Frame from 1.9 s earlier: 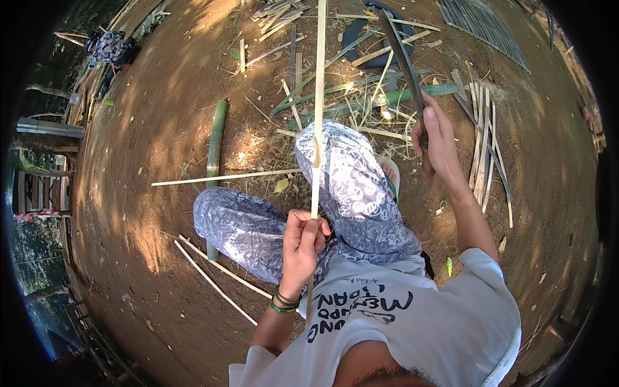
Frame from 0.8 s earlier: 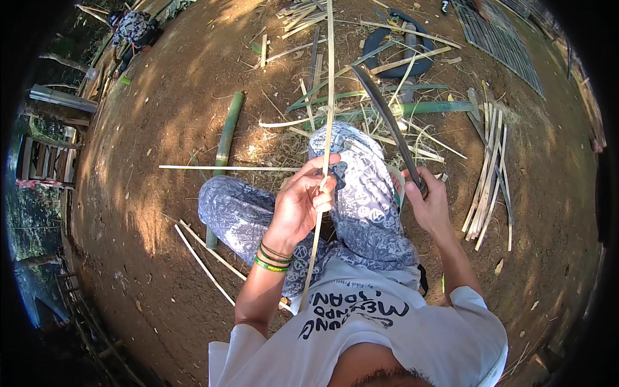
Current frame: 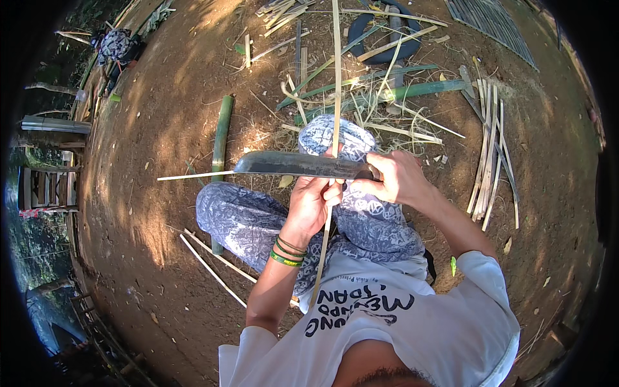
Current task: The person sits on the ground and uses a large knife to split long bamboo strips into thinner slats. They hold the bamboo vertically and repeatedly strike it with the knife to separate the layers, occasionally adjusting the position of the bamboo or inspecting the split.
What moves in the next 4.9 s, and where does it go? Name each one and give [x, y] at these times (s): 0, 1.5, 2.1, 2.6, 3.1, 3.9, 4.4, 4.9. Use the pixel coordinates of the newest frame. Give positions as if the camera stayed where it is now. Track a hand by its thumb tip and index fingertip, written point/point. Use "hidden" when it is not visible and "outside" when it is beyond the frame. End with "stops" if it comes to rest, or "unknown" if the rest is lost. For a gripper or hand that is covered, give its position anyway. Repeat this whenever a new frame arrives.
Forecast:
large machete knife: [314, 165] [322, 152] [321, 164] [333, 143] [323, 165] [323, 159] [324, 158] [325, 170]
long thin bamboo strip: [336, 145] [352, 148] [341, 154] [341, 183] [341, 147] [342, 155] [337, 177] [326, 204]
left hand: [328, 167]/[336, 146] [335, 197]/[342, 179] [328, 207]/[330, 184] [316, 256]/[318, 232] [327, 197]/[332, 180] [336, 182]/[345, 176] [329, 208]/[335, 194] [313, 252]/[317, 238]
right hand: [355, 187]/[379, 176] [360, 179]/[378, 171] [356, 182]/[378, 174] [366, 174]/[385, 164] [358, 185]/[381, 175] [357, 181]/[379, 171] [359, 184]/[381, 172] [361, 185]/[384, 175]

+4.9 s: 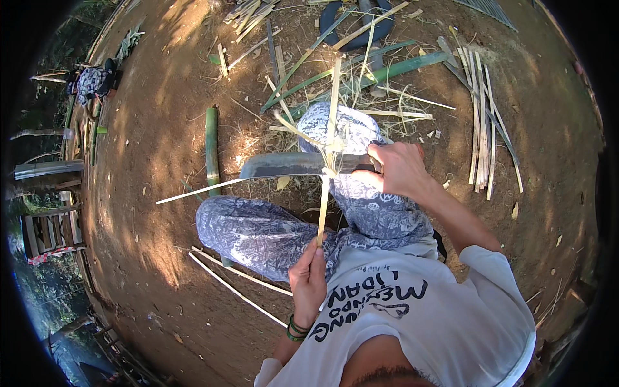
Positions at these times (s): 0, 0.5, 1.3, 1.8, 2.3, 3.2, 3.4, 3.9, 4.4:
large machete knife: [317, 164] [323, 143] [464, 76] [353, 106] [314, 171] [315, 165] [317, 160] [321, 147] [323, 149]
long thin bamboo strip: [324, 198] [322, 230] [285, 194] [312, 185] [322, 153] [328, 151] [329, 170] [331, 191] [334, 175]
left hand: [319, 249]/[321, 234] [311, 299]/[310, 286] [295, 256]/[307, 253] [316, 206]/[308, 181] [319, 180]/[328, 175] [326, 200]/[322, 178] [325, 215]/[323, 193] [322, 239]/[320, 217] [327, 221]/[324, 199]
right hand: [356, 173]/[378, 159] [365, 163]/[382, 152] [468, 93]/[448, 118] [389, 148]/[395, 145] [355, 183]/[377, 170] [357, 180]/[374, 161] [358, 176]/[374, 157] [365, 171]/[382, 158] [369, 167]/[383, 157]

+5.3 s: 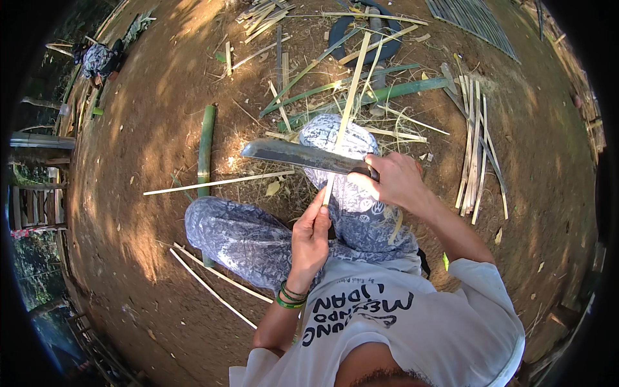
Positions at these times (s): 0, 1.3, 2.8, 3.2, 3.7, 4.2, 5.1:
large machete knife: [315, 159] [318, 169] [365, 104] [417, 45] [425, 10] [318, 175] [316, 179]
long thin bamboo strip: [332, 178] [324, 204] [291, 244] [325, 195] [320, 170] [329, 190] [323, 224]
left hand: [326, 211]/[326, 189] [312, 258]/[310, 238] [284, 313]/[283, 299] [282, 279]/[280, 264] [286, 250]/[277, 226] [326, 210]/[327, 189] [313, 275]/[315, 254]
right hand: [354, 181]/[371, 170] [359, 186]/[380, 180] [390, 153]/[392, 165] [383, 105]/[381, 102] [391, 53]/[386, 61] [355, 194]/[370, 170] [357, 195]/[373, 180]

